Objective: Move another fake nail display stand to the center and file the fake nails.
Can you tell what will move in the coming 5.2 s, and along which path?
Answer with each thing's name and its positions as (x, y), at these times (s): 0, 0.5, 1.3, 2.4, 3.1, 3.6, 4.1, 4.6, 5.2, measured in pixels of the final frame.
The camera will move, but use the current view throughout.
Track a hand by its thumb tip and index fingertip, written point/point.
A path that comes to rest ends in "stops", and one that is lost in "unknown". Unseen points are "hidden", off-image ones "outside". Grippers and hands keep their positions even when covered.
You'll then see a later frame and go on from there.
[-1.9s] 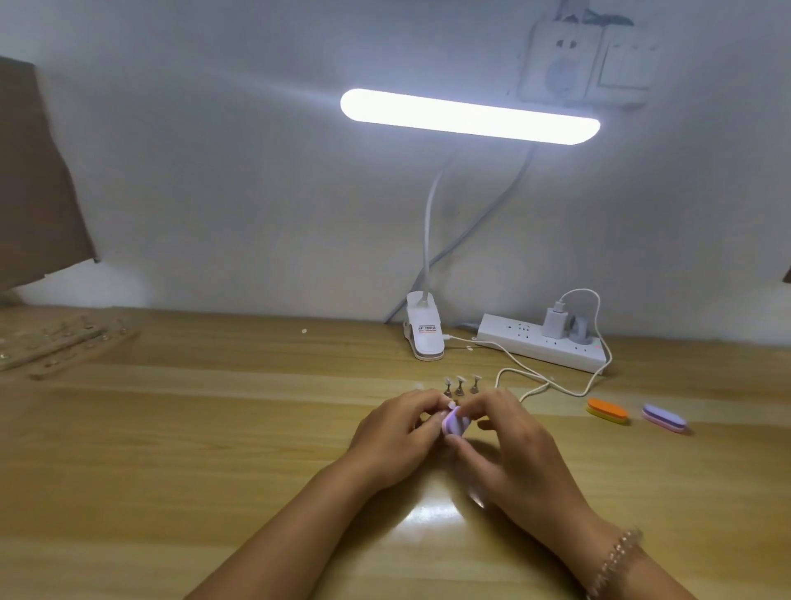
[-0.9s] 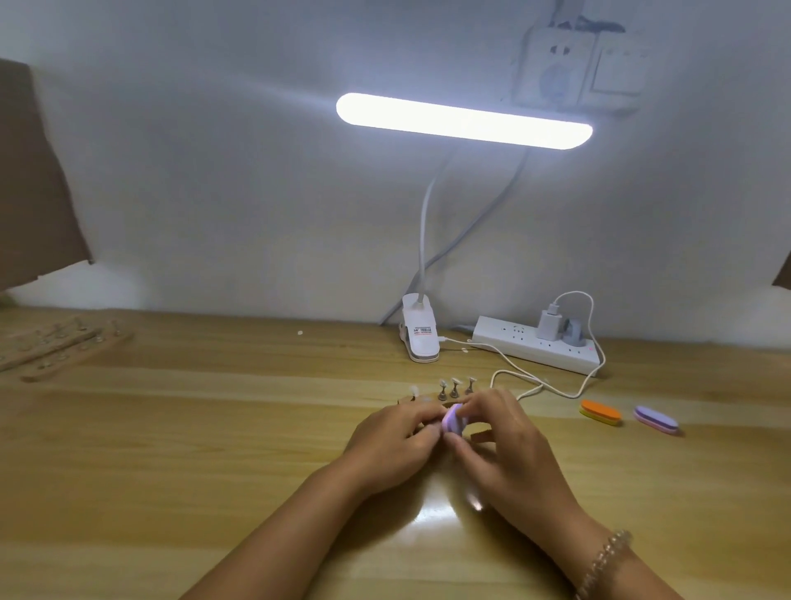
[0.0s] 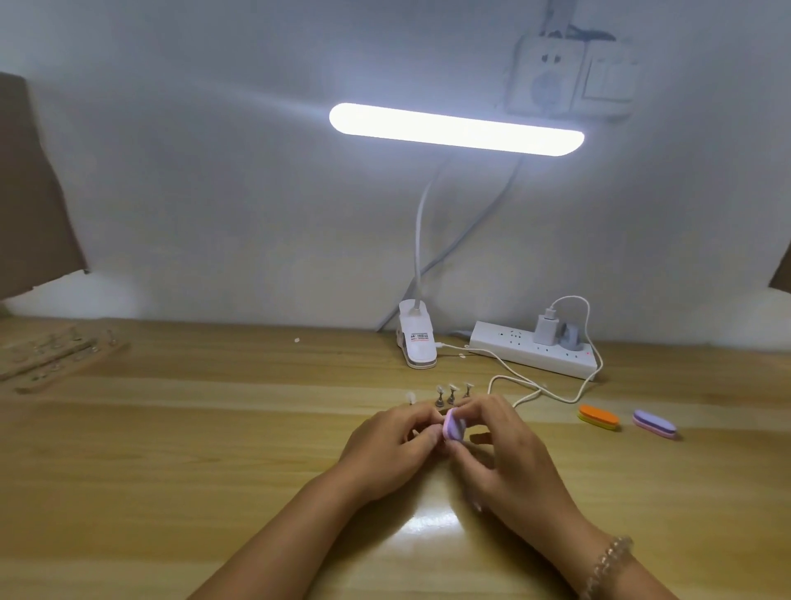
purple nail buffer block: (454, 426) (459, 422) (456, 440) (454, 434) (478, 419) (452, 424) (460, 426) (449, 434) (482, 409)
right hand: (451, 439)/(459, 428) (452, 430)/(462, 422) (460, 439)/(461, 439) (451, 447)/(459, 437) (469, 427)/(485, 420) (445, 428)/(456, 427) (452, 438)/(443, 405) (433, 447)/(463, 437) (466, 416)/(486, 412)

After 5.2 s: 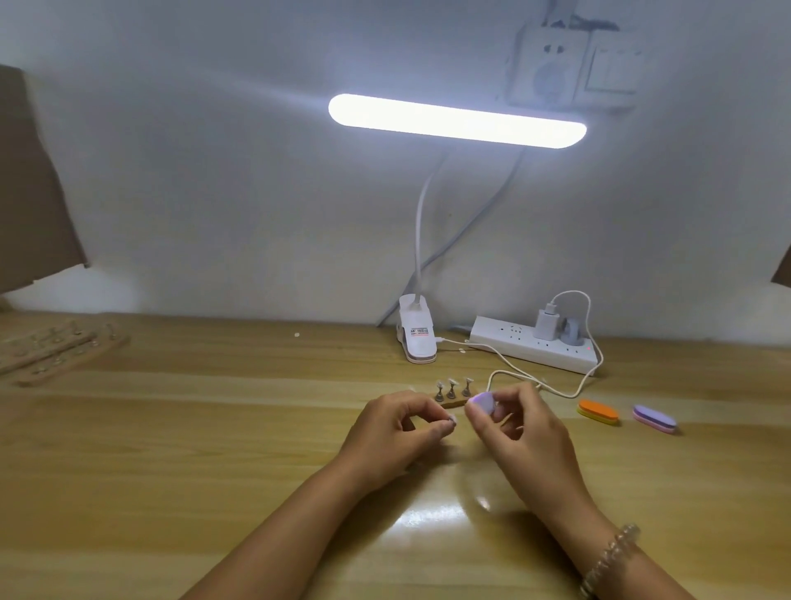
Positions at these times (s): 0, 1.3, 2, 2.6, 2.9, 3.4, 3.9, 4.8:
purple nail buffer block: (482, 403) (449, 423) (459, 417) (460, 412) (458, 413) (447, 422) (452, 421) (448, 427)
left hand: (452, 425)/(453, 426) (443, 415)/(453, 429) (449, 429)/(452, 428) (449, 423)/(460, 427) (439, 416)/(453, 423) (438, 417)/(452, 421) (440, 417)/(454, 422) (438, 432)/(444, 429)
right hand: (466, 410)/(486, 406) (434, 443)/(456, 422) (443, 427)/(469, 422) (446, 424)/(462, 415) (446, 426)/(461, 410) (433, 441)/(451, 420) (440, 438)/(454, 417) (434, 439)/(455, 426)

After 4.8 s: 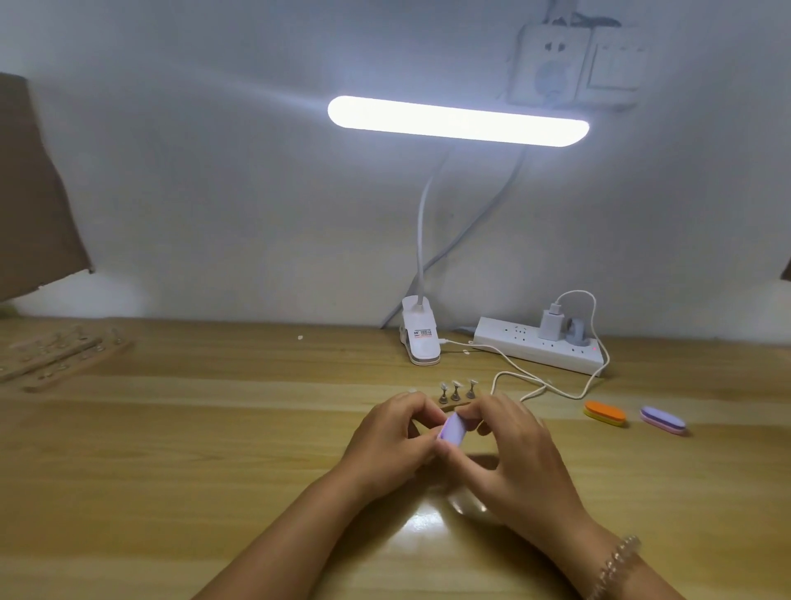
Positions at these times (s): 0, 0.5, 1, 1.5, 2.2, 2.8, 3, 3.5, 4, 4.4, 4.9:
purple nail buffer block: (452, 430) (463, 414) (467, 415) (454, 423) (453, 424) (467, 418) (460, 422) (466, 422) (464, 429) (477, 418) (465, 418)
left hand: (442, 435)/(448, 432) (440, 416)/(455, 423) (449, 424)/(456, 427) (456, 438)/(456, 431) (447, 436)/(455, 427) (456, 429)/(456, 425) (455, 424)/(462, 424) (450, 420)/(460, 425) (453, 431)/(463, 427) (455, 427)/(461, 433) (454, 426)/(462, 435)
right hand: (438, 442)/(459, 429) (451, 428)/(463, 409) (454, 423)/(466, 413) (444, 438)/(463, 423) (443, 439)/(464, 424) (453, 428)/(473, 420) (450, 435)/(458, 420) (458, 434)/(464, 410) (446, 443)/(470, 425) (461, 425)/(485, 431) (450, 427)/(474, 426)

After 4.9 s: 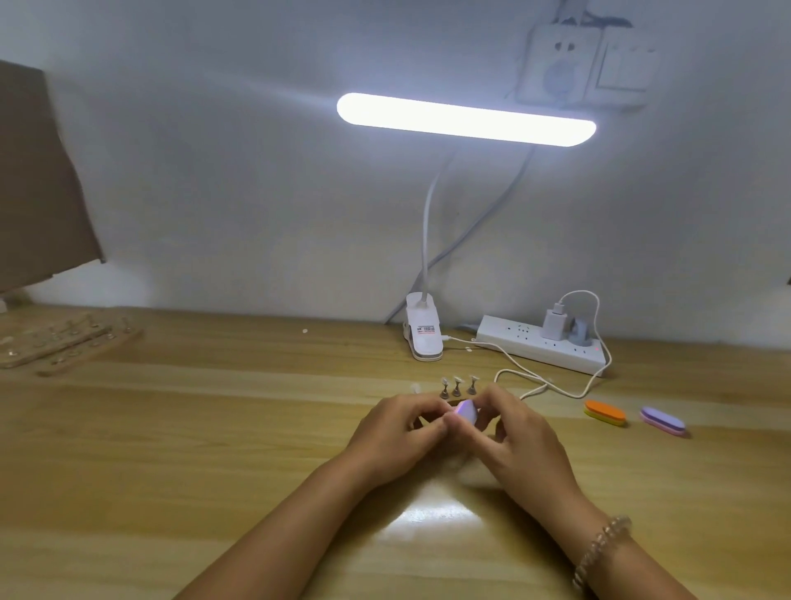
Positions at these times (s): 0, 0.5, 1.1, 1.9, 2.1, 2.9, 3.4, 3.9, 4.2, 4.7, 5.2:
purple nail buffer block: (465, 412) (454, 416) (466, 422) (465, 417) (467, 416) (473, 407) (478, 402) (467, 413) stops
left hand: (454, 420)/(462, 429) (443, 420)/(460, 421) (445, 416)/(456, 419) (456, 429)/(459, 421) (453, 420)/(456, 418) (461, 415)/(459, 415) (467, 419)/(467, 414) (453, 414)/(457, 409) (455, 417)/(462, 416) (448, 403)/(462, 406) (459, 420)/(476, 426)
right hand: (450, 420)/(473, 421) (438, 434)/(448, 405) (444, 436)/(461, 409) (452, 428)/(458, 372) (456, 426)/(461, 371) (460, 419)/(459, 375) (470, 415)/(460, 387) (451, 425)/(450, 381) (452, 432)/(464, 413) (448, 428)/(462, 407) (452, 425)/(468, 415)

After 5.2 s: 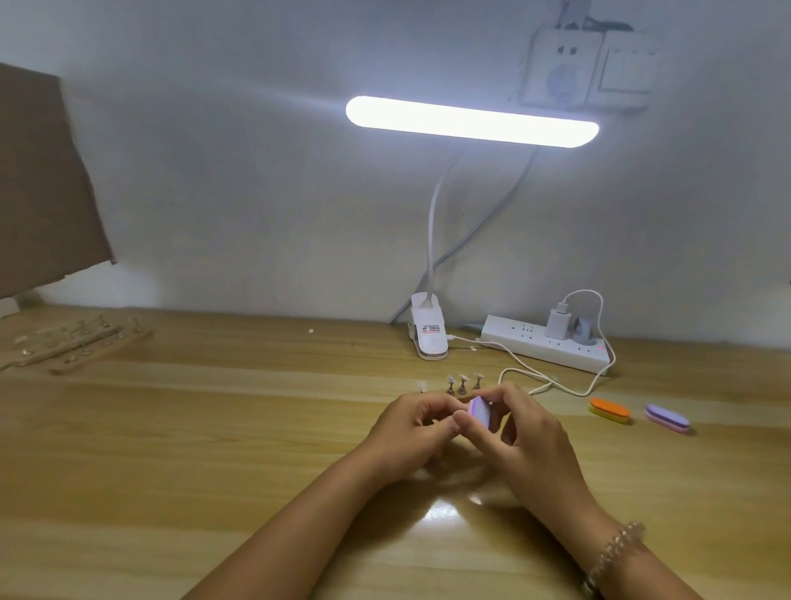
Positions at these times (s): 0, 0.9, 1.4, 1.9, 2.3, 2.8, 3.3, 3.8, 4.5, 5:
purple nail buffer block: (478, 412) (480, 411) (488, 408) (487, 407) (487, 411) (496, 402) (498, 395) hidden hidden (497, 393)
fake nail on metal holder peg: hidden hidden hidden hidden hidden (471, 408) (450, 378) (441, 361) (438, 386) hidden
left hand: (466, 416)/(482, 422) (463, 407)/(478, 412) (471, 416)/(486, 416) (466, 414)/(478, 411) (469, 423)/(476, 419) (465, 412)/(475, 411) (449, 383)/(451, 384) (438, 367)/(442, 365) (436, 390)/(434, 392) (455, 385)/(452, 377)
right hand: (459, 420)/(474, 411) (460, 422)/(477, 412) (467, 413)/(484, 407) (474, 407)/(483, 409) (465, 412)/(486, 418) (481, 400)/(491, 403) (483, 396)/(491, 396) (495, 392)/(486, 396) (490, 396)/(480, 400) (484, 394)/(488, 388)

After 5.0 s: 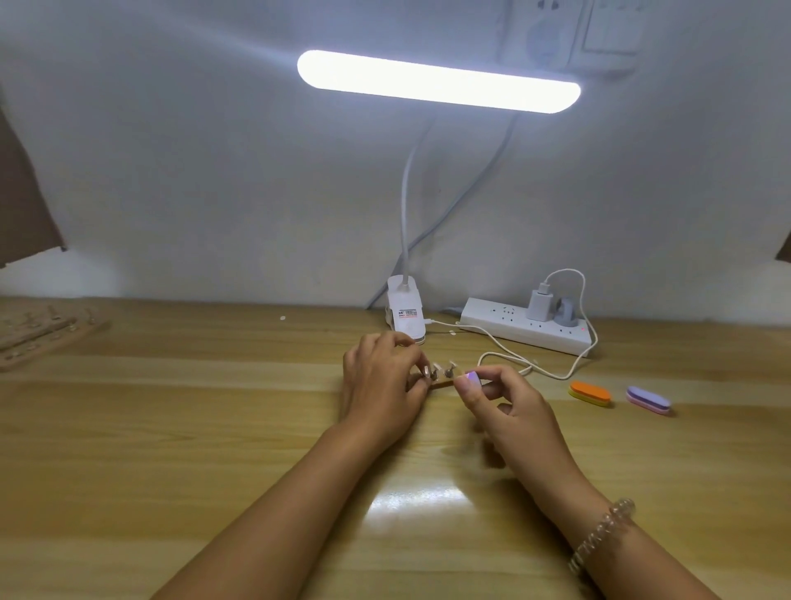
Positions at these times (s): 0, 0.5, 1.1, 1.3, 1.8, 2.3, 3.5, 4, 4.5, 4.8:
purple nail buffer block: (472, 380) (468, 387) (462, 390) (446, 407) (454, 401) (446, 413) (438, 408) (445, 407) (453, 400) (447, 405)
fake nail on metal holder peg: (425, 372) (422, 370) (434, 405) hidden hidden hidden hidden hidden hidden hidden
left hand: (430, 372)/(427, 363) (423, 367)/(420, 365) (438, 407)/(458, 395) (437, 416)/(457, 409) (438, 413)/(457, 411) (433, 419)/(460, 421) (426, 407)/(443, 414) (428, 402)/(445, 409) (435, 409)/(450, 421) (431, 407)/(447, 417)
right hand: (458, 381)/(463, 374) (449, 394)/(462, 388) (450, 400)/(461, 387) (428, 421)/(439, 395) (435, 414)/(453, 396) (427, 421)/(452, 413) (430, 419)/(439, 391) (435, 414)/(448, 394) (441, 408)/(449, 391) (438, 415)/(445, 394)

